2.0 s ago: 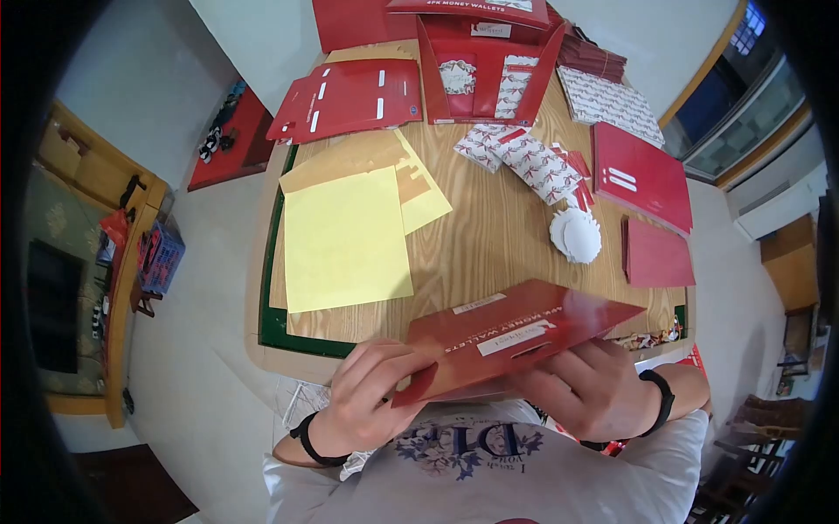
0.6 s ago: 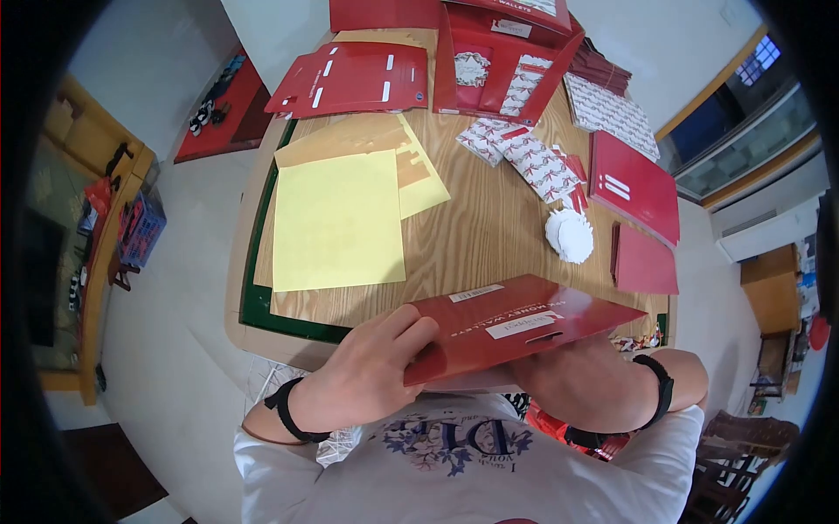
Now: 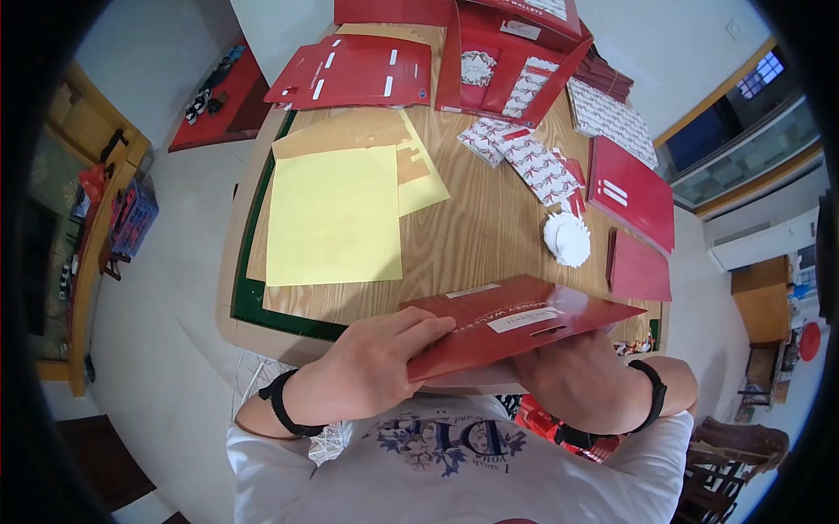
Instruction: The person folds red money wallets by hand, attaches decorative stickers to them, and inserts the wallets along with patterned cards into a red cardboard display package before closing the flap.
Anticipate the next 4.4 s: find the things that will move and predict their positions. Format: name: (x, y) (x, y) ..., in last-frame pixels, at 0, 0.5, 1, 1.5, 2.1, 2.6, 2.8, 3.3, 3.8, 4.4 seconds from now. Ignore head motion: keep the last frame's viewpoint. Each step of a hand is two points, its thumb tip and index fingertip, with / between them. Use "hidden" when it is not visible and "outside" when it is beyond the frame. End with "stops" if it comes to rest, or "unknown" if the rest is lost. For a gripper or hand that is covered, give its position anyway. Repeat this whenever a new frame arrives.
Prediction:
red money wallet display package: (511, 327) (517, 332) (506, 324) (506, 280) (499, 310) (486, 359) (474, 352) (485, 343) (495, 322) (501, 302)
left hand: (420, 366)/(455, 321) (427, 373)/(447, 325) (421, 344)/(443, 279) (419, 336)/(446, 277) (423, 350)/(455, 296) (411, 354)/(425, 325) (407, 350)/(421, 321) (416, 350)/(429, 310) (439, 343)/(443, 296) (448, 338)/(450, 299)
right hand: (530, 356)/(522, 333) (520, 374)/(485, 350) (520, 370)/(500, 334) (513, 363)/(479, 313) (508, 376)/(487, 333) (644, 424)/(673, 390) (594, 376)/(616, 307) (557, 358)/(550, 304) (530, 357)/(547, 338) (482, 337)/(521, 285)

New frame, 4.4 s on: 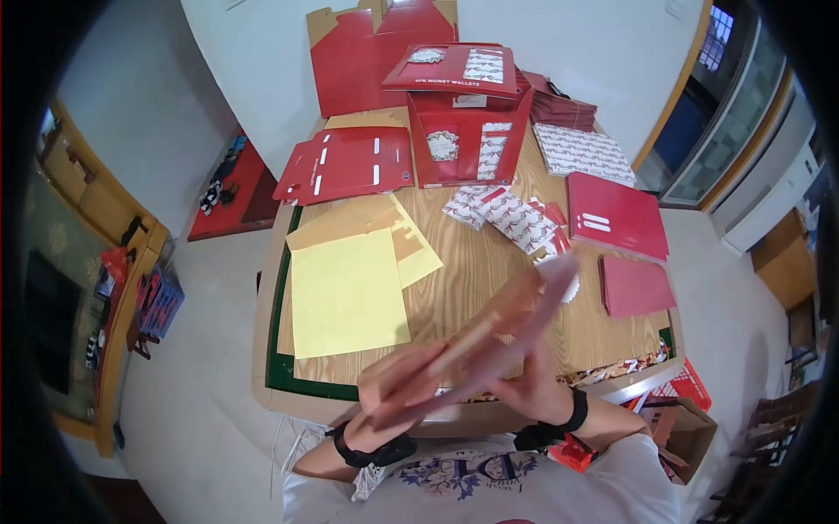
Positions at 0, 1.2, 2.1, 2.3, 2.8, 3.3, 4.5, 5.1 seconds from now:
red money wallet display package: (478, 343) (497, 381) (430, 324) (444, 348) (448, 337) stops
left hand: (440, 378)/(435, 346) (446, 403)/(447, 364) (415, 336)/(408, 316) (417, 338)/(407, 316) (447, 383)/(452, 345) (453, 382)/(455, 340) (452, 369)/(456, 332) (458, 367)/(458, 332)
right hand: (470, 374)/(492, 326) (497, 398)/(491, 356) (503, 337)/(503, 296) (478, 369)/(453, 341) (498, 363)/(473, 343) (490, 362)/(462, 342) (495, 388)/(468, 377) (495, 379)/(473, 360)

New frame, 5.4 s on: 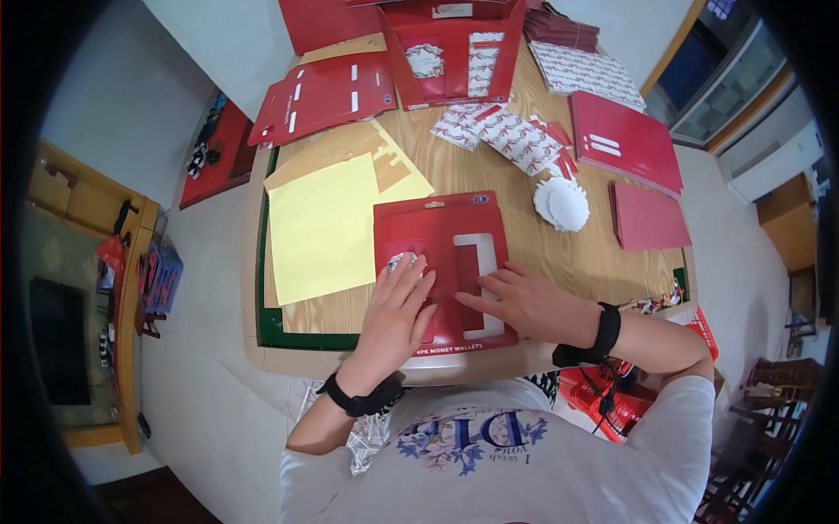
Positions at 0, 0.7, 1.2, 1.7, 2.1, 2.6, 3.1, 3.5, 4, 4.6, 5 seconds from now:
left hand: (434, 309)/(433, 271) (412, 319)/(433, 285) (431, 326)/(453, 290) (427, 327)/(460, 290) (428, 328)/(457, 289) (428, 323)/(450, 283) (422, 322)/(432, 299) (427, 325)/(440, 289) (426, 325)/(444, 292) (434, 312)/(433, 274) (438, 311)/(434, 274)
right hand: (505, 320)/(474, 298) (488, 315)/(449, 286) (489, 300)/(466, 275) (484, 290)/(464, 263) (501, 324)/(479, 309) (499, 328)/(472, 303) (494, 309)/(474, 284) (492, 305)/(466, 286) (484, 318)/(453, 294) (473, 282)/(443, 258) (457, 304)/(434, 245)

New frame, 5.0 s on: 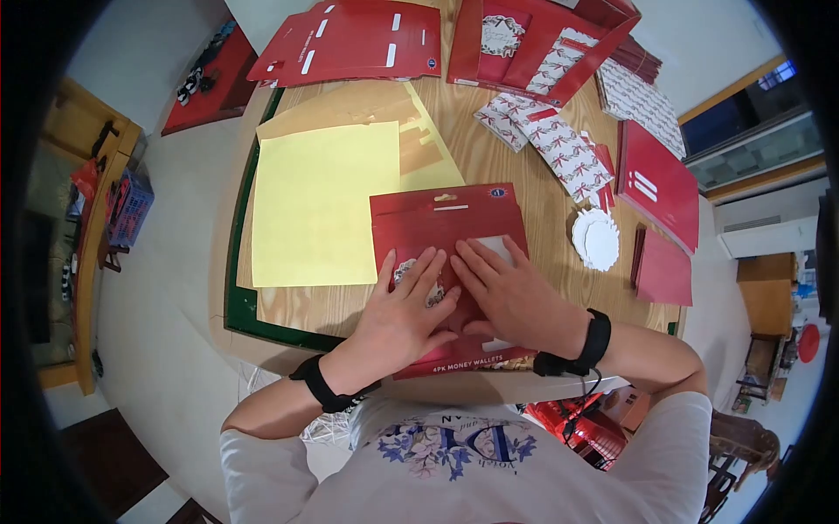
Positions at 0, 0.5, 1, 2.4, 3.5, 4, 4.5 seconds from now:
red money wallet display package: (450, 279) (451, 279) (450, 274) (342, 214) (333, 215) stops
white bow-patterned card: (566, 153) (566, 153) (566, 153) (565, 154) (506, 201) (505, 204) (516, 213)
plain red envelope: (663, 270) (663, 270) (663, 270) (663, 270) (665, 268) (661, 263) (692, 275)
left hand: (450, 335)/(453, 292) (450, 340)/(453, 290) (454, 351)/(456, 288) (272, 216)/(231, 178) (494, 226)/(503, 211) (493, 224)/(503, 210) (506, 236)/(513, 225)
right hand: (471, 328)/(461, 258) (466, 336)/(460, 259) (466, 345)/(461, 262) (597, 203)/(606, 170) (643, 296)/(654, 250) (649, 297)/(651, 262) (743, 270)/(742, 254)

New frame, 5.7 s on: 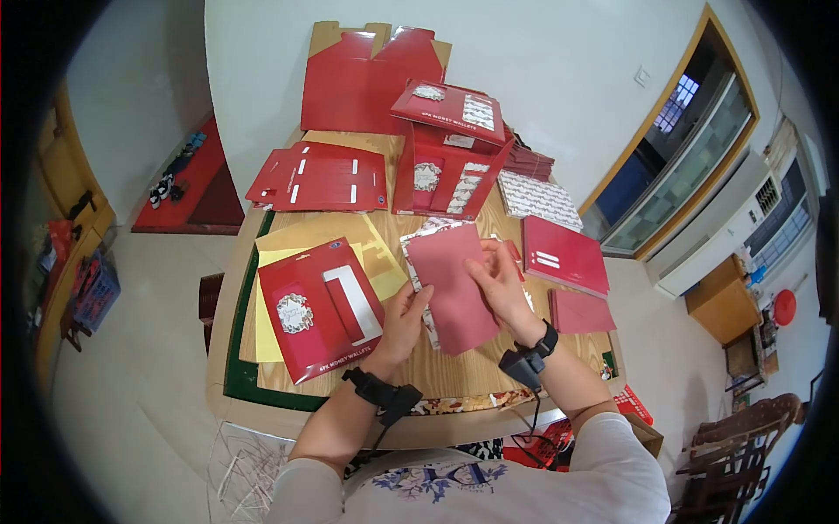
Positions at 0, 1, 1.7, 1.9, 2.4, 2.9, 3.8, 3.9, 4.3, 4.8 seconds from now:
white bow-patterned card: (414, 262) (439, 247) (436, 289) (422, 287) (400, 284) (403, 283) (410, 282) (414, 282) (446, 292) (461, 305)
white bow-patterned card: (443, 223) (443, 223) (443, 223) (443, 223) (447, 228) (451, 263) (436, 257) (444, 246) (491, 268) hidden
plain red envelope: (454, 288) (406, 289) (390, 258) hidden hidden hidden hidden hidden hidden hidden
left hand: (429, 288)/(436, 281) (388, 282)/(398, 284) (405, 282)/(374, 254) (415, 290)/(396, 261) (393, 281)/(386, 267) (387, 274)/(385, 265) (395, 274)/(394, 259) (398, 275)/(398, 261) (436, 296)/(426, 269) (457, 319)/(459, 302)
right hand: (471, 258)/(468, 255) (456, 270)/(456, 243) (451, 286)/(451, 268) (439, 278)/(439, 265) (429, 249)/(428, 236) (451, 307)/(453, 286) (449, 270)/(453, 234) (462, 263)/(465, 222) (465, 302)/(470, 268) (468, 316)/(473, 280)

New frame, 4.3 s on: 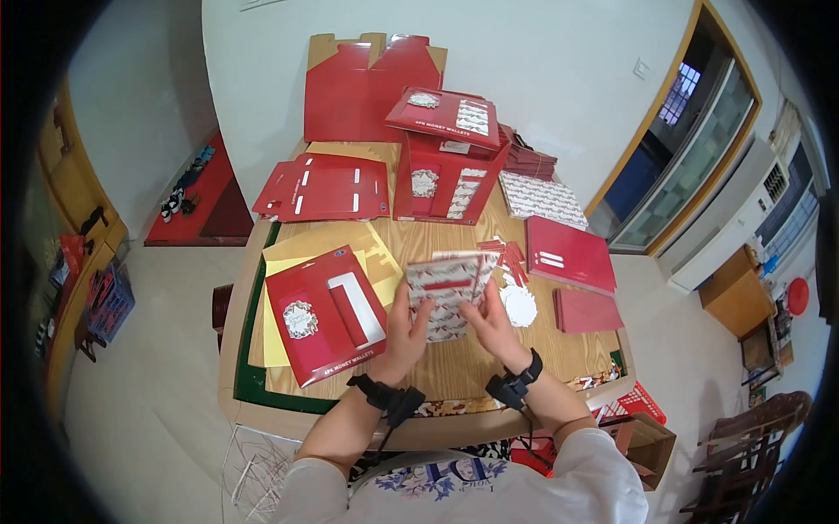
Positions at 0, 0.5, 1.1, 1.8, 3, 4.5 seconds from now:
red money wallet display package: (325, 314) (325, 314) (325, 314) (325, 314) (332, 313) (399, 351)
white bow-patterned card: (443, 296) (460, 308) (472, 302) (478, 284) (475, 287) (515, 340)
left hand: (432, 301)/(422, 274) (456, 323)/(457, 305) (454, 315)/(443, 281) (456, 314)/(462, 304) (337, 324)/(292, 296) (421, 414)/(425, 384)
right hand: (463, 305)/(467, 271) (468, 319)/(472, 283) (476, 310)/(470, 296) (486, 293)/(484, 273) (508, 286)/(503, 274) (543, 334)/(540, 320)

